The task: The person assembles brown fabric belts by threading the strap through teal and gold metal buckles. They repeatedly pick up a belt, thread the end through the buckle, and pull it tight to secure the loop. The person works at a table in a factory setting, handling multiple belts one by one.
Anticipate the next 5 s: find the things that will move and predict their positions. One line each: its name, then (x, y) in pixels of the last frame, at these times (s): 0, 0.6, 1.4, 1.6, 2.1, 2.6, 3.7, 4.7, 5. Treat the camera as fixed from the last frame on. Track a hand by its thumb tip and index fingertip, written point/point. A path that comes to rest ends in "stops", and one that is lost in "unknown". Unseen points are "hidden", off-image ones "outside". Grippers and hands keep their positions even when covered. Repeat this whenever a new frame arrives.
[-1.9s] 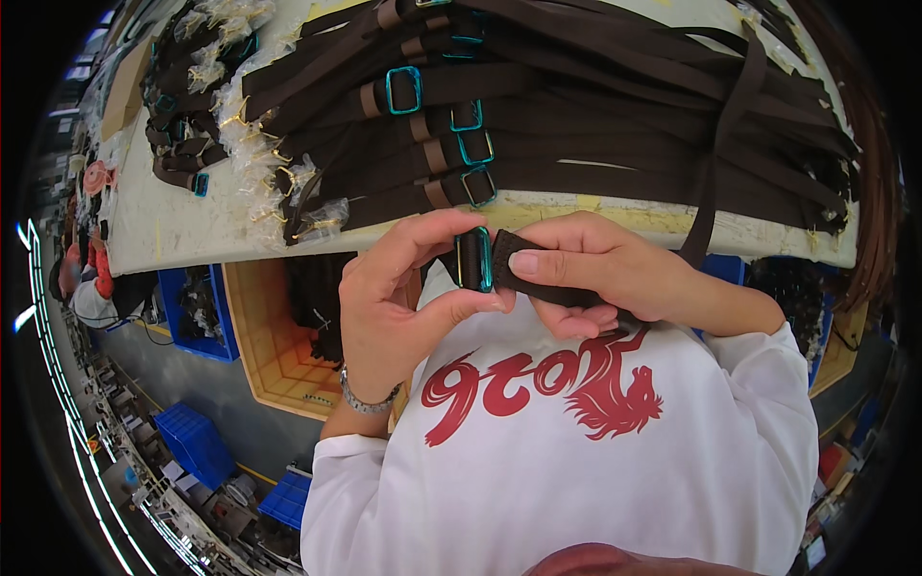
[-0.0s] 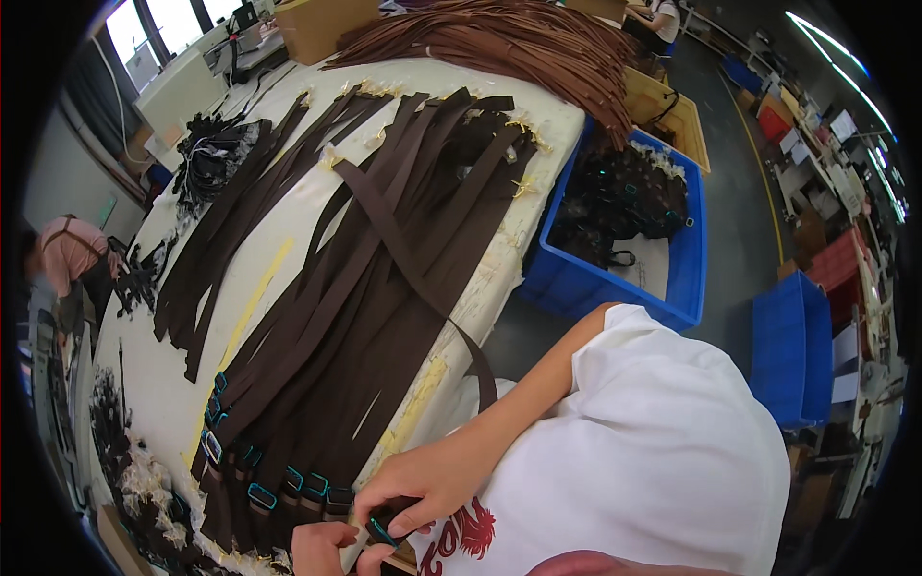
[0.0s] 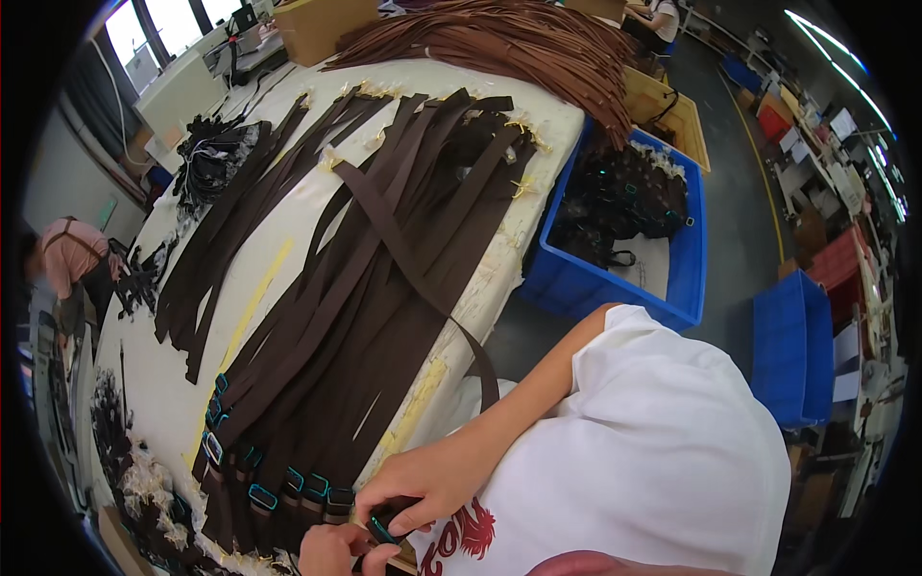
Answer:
long brown fabric strap: (452, 320) (463, 307) (469, 297) (457, 306) (459, 342) (442, 367) (439, 378) (417, 369) (417, 370)
short brown strap with teal buckle: (382, 530) (374, 513) (360, 522) (354, 525) (387, 507) (412, 495) (412, 508) (411, 498) (416, 499)
left hand: (399, 539)/(366, 532) (373, 524)/(367, 533) outside outside (366, 514)/(367, 511) (391, 513)/(389, 514) (407, 515)/(417, 516) stops
right hand: (399, 532)/(373, 529) (390, 522)/(374, 509) (334, 524)/(333, 505) (390, 539)/(381, 520) (415, 513)/(409, 515) (420, 495)/(412, 500) (419, 502)/(398, 493) (446, 506)/(392, 489) (446, 503)/(396, 491)

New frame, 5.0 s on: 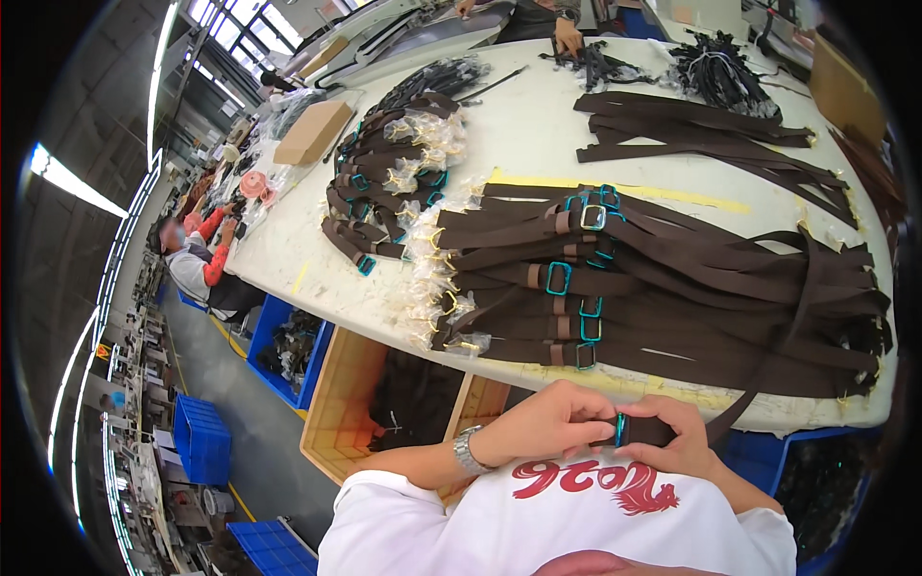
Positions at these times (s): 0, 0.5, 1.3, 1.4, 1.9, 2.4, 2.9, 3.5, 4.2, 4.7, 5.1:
long brown fabric strap: (751, 393) (744, 396) (746, 395) (743, 397) (737, 401) (739, 411) (741, 401) (714, 422) (751, 380) (745, 403) (754, 403)
short brown strap with teal buckle: (621, 429) (622, 421) (613, 432) (612, 438) (593, 417) (597, 439) (593, 421) (604, 411) (648, 382) (624, 387) (635, 383)
left hand: (611, 426)/(606, 432) (602, 428)/(615, 408) (600, 432)/(594, 439) (600, 435)/(600, 443) (583, 420)/(591, 419) (635, 413)/(628, 403) (602, 373)/(590, 390) (609, 357)/(593, 372) (652, 343)/(636, 350) (625, 337)/(635, 328) (635, 352)/(639, 349)
right hand: (619, 455)/(622, 409) (618, 450)/(626, 403) (617, 458)/(619, 415) (615, 463)/(616, 420) (601, 446)/(605, 402) (580, 463)/(574, 423) (609, 426)/(603, 386) (638, 366)/(640, 339) (667, 315)/(633, 325) (642, 329)/(627, 333) (648, 330)/(632, 340)

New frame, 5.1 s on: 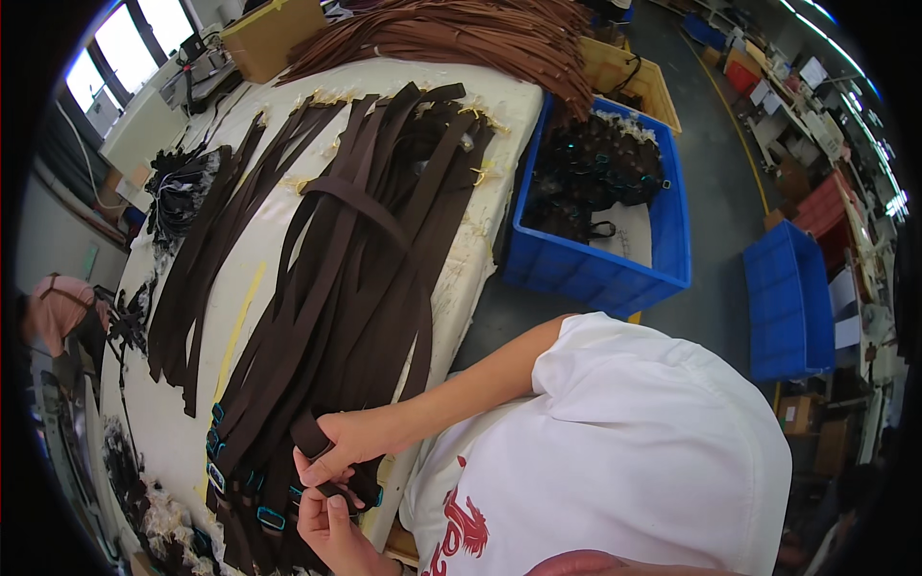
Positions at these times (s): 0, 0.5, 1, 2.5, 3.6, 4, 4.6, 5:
long brown fabric strap: (424, 338) (426, 323) (413, 325) (410, 377) (368, 418) (397, 417) (401, 414) (352, 440)
short brown strap with teal buckle: (363, 494) (365, 480) (360, 465) (365, 490) (402, 525) (437, 545) (449, 535) (396, 531)
left hand: (329, 495)/(333, 480) (339, 491)/(345, 472) (381, 477)/(388, 476) (350, 480)/(345, 490) (353, 568)/outside (381, 571)/(397, 568) (428, 561)/(420, 559) (403, 559)/(406, 554)
right hand: (305, 484)/(321, 488) (318, 492)/(330, 485) (298, 418)/(316, 449) (318, 457)/(336, 498) (411, 539)/(368, 522) (426, 550)/(410, 540) (442, 544)/(430, 530) (394, 541)/(391, 536)

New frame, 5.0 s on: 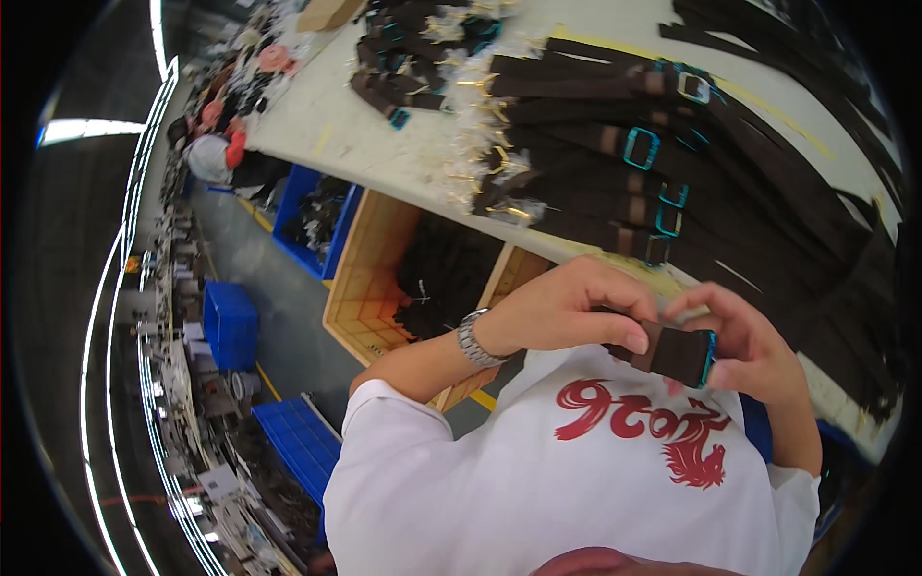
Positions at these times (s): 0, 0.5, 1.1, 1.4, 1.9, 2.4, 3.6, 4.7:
long brown fabric strap: (785, 320) (823, 328) (750, 392) (800, 248) (775, 180) (759, 180) stops
short brown strap with teal buckle: (689, 356) (672, 346) (625, 368) (634, 199) (640, 116) (632, 116) stops
short brown strap with teal buckle: hidden hidden hidden hidden hidden hidden (399, 15) (407, 46)
left hand: (639, 351)/(635, 347) (654, 395)/(655, 317) (614, 402)/(615, 362) (535, 203)/(515, 218) (510, 87)/(485, 100) (510, 83)/(505, 80) (452, 30)/(446, 31) (439, 72)/(436, 56)
right hand: (700, 371)/(684, 350) (702, 354)/(713, 384) (745, 408)/(752, 432) (889, 291)/(885, 319) unknown

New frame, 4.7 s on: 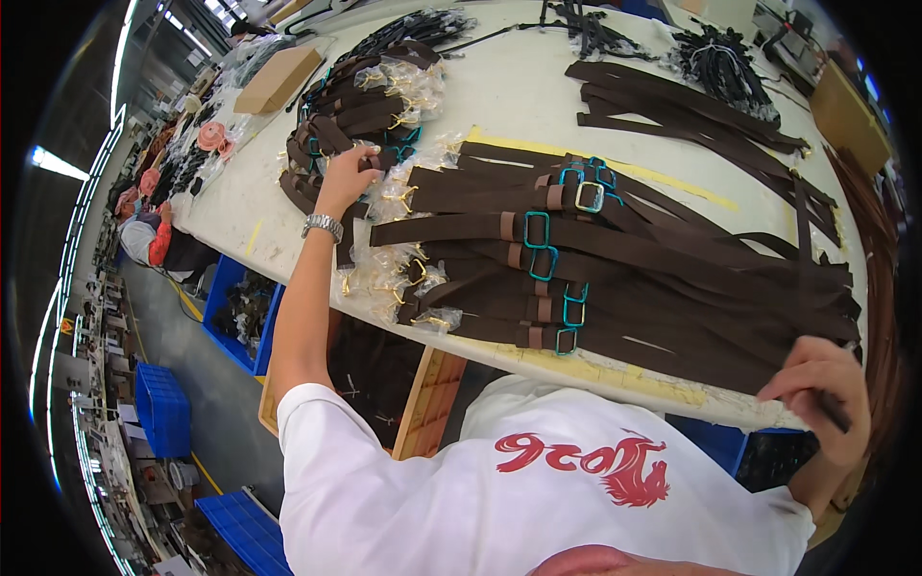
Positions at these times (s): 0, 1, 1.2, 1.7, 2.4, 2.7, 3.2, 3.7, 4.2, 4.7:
long brown fabric strap: (807, 295) (703, 330) (703, 330) (699, 332) (699, 348) (687, 355) (678, 372) (680, 374) (678, 375) (669, 369)
short brown strap with teal buckle: (340, 143) (559, 361) (560, 364) (566, 366) (574, 393) (572, 418) (564, 435) (567, 419) stops
left hand: (368, 171)/(366, 154) (525, 374)/(536, 338) (537, 384)/(550, 332) (554, 388)/(567, 337) (564, 419)/(588, 366) (554, 439)/(585, 392) (548, 453)/(575, 409) (553, 447)/(572, 398) (558, 451)/(581, 398) (552, 450)/(536, 408)
right hand: (786, 390)/(772, 385) (576, 363)/(581, 363) (576, 367)/(577, 364) (589, 368)/(582, 372) (605, 392)/(582, 428) (592, 420)/(585, 453) (589, 434)/(585, 461) (585, 420)/(585, 446) (584, 422)/(576, 417) (577, 433)/(569, 407)

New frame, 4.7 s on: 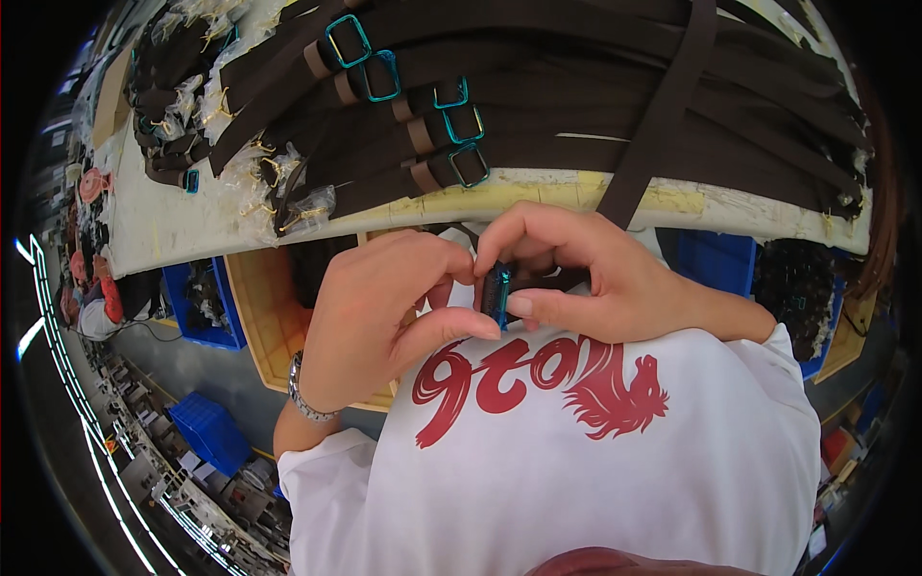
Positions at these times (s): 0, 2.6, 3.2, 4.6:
long brown fabric strap: (637, 170) (682, 187) (676, 203) (677, 111)
short brown strap with teal buckle: (496, 295) (507, 281) (512, 296) (535, 252)
left hand: (495, 339)/(450, 284) (479, 278)/(471, 296) (486, 304)/(487, 310) (499, 272)/(501, 260)
right hand: (519, 305)/(494, 268) (520, 282)/(503, 282) (528, 297)/(521, 270) (562, 285)/(541, 213)

